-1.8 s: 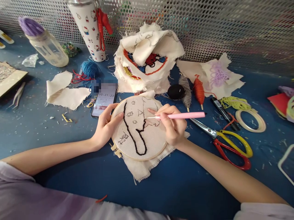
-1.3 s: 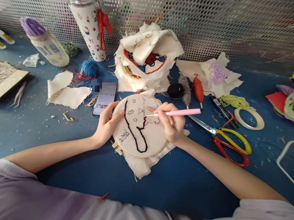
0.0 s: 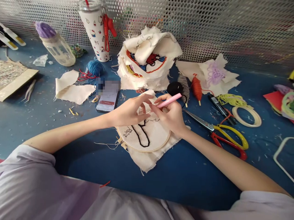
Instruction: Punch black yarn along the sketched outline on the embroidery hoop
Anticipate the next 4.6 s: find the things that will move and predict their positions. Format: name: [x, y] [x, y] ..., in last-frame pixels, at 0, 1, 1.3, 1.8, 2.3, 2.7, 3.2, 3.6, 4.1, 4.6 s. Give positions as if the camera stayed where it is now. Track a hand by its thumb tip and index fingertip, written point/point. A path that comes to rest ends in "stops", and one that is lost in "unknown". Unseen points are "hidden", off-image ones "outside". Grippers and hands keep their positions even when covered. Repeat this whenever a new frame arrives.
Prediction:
wooden embroidery hoop with sketched white fabric: [143, 126] [143, 126] [143, 126] [144, 125] [144, 125] [146, 119] stops
pink punch needle: [167, 102] [160, 98] [162, 97] [166, 107] [172, 105] [175, 105] [178, 109] [168, 114] [160, 122] [184, 112]
left hand: [150, 114]/[156, 99] [154, 111]/[154, 111] [153, 111]/[154, 109] [124, 118]/[123, 109] [128, 120]/[126, 110] [135, 109]/[129, 101] [135, 110]/[129, 101] [133, 108]/[128, 100] stops
right hand: [150, 105]/[156, 105] [183, 68]/[158, 81] [150, 99]/[150, 102] [151, 111]/[150, 114] [156, 108]/[154, 113] [158, 106]/[156, 109] [162, 108]/[157, 109] [154, 112]/[152, 113] [151, 115]/[149, 115] [166, 110]/[163, 111]

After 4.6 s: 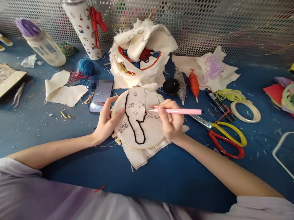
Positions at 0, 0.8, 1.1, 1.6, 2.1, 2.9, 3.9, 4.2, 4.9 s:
pink punch needle: [178, 111] [171, 116] [179, 112] [157, 112] [175, 107] [167, 112] [158, 116] [156, 115] [162, 115]
right hand: [160, 109]/[157, 110] [151, 111]/[148, 111] [160, 108]/[158, 109] [145, 109]/[142, 109] [156, 105]/[156, 108] [148, 109]/[148, 109] [144, 111]/[144, 113] [141, 111]/[149, 115] [143, 111]/[144, 113]

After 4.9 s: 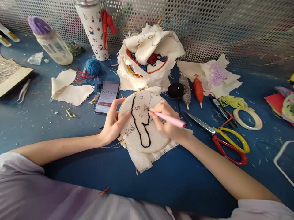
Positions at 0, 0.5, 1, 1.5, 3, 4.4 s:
pink punch needle: [168, 119] [167, 127] [179, 123] [170, 120] [185, 117] [180, 104]
right hand: [149, 114]/[150, 116] [149, 116]/[149, 118] [160, 113]/[161, 117] [153, 113]/[154, 118] [168, 107]/[170, 115] [156, 105]/[161, 110]

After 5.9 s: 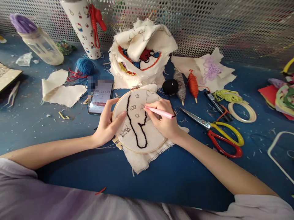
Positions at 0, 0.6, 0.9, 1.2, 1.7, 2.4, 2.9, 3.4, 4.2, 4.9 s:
wooden embroidery hoop with sketched white fabric: [140, 121] [142, 125] [141, 124] [141, 128] stops
pink punch needle: [159, 112] [165, 101] [162, 104] [155, 114] [169, 109] [168, 109] [160, 113] [173, 108] [155, 112] [169, 107]
left hand: [127, 112]/[123, 103] [125, 94]/[122, 106] [127, 101]/[125, 102] [131, 107]/[131, 103] [130, 108]/[129, 104] [130, 106]/[130, 103] [125, 103]/[130, 102] [125, 103]/[130, 101] [125, 104]/[131, 100] [125, 104]/[129, 103]
right hand: [145, 110]/[145, 109] [147, 106]/[147, 101] [146, 106]/[144, 106] [142, 113]/[141, 110] [152, 109]/[149, 110] [151, 108]/[149, 109] [146, 111]/[142, 111] [155, 107]/[152, 108] [143, 111]/[140, 110] [152, 107]/[150, 107]

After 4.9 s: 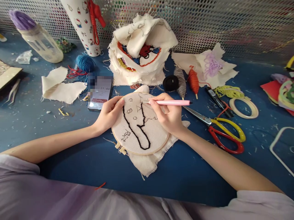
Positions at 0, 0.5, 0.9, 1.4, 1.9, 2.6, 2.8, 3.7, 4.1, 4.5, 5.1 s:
pink punch needle: [169, 103] [171, 102] [164, 102] [155, 107] [173, 98] [165, 104] [164, 101] [174, 95] [155, 103] [171, 96] [155, 101]
right hand: [151, 102]/[150, 102] [152, 101]/[151, 102] [145, 103]/[145, 105] [142, 105]/[143, 105] [153, 98]/[157, 103] [146, 103]/[151, 105] [143, 102]/[150, 105] [158, 94]/[156, 98] [143, 102]/[143, 103] [156, 94]/[155, 97] [143, 101]/[143, 101]

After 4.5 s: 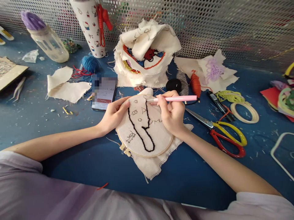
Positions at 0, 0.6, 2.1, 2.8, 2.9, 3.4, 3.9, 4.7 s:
wooden embroidery hoop with sketched white fabric: [145, 126] [145, 126] [144, 131] [144, 134] stops
pink punch needle: [175, 98] [159, 103] [173, 104] [167, 105] [176, 102] [185, 97] [158, 108] [185, 100]
left hand: [131, 101]/[136, 97] [132, 101]/[136, 96] [133, 103]/[137, 99] [135, 104]/[139, 101] stops
right hand: [160, 96]/[159, 100] [147, 102]/[147, 103] [155, 101]/[158, 106] [151, 104]/[154, 109] [158, 100]/[160, 108] [165, 95]/[166, 103] [146, 105]/[151, 109] [166, 96]/[166, 103]

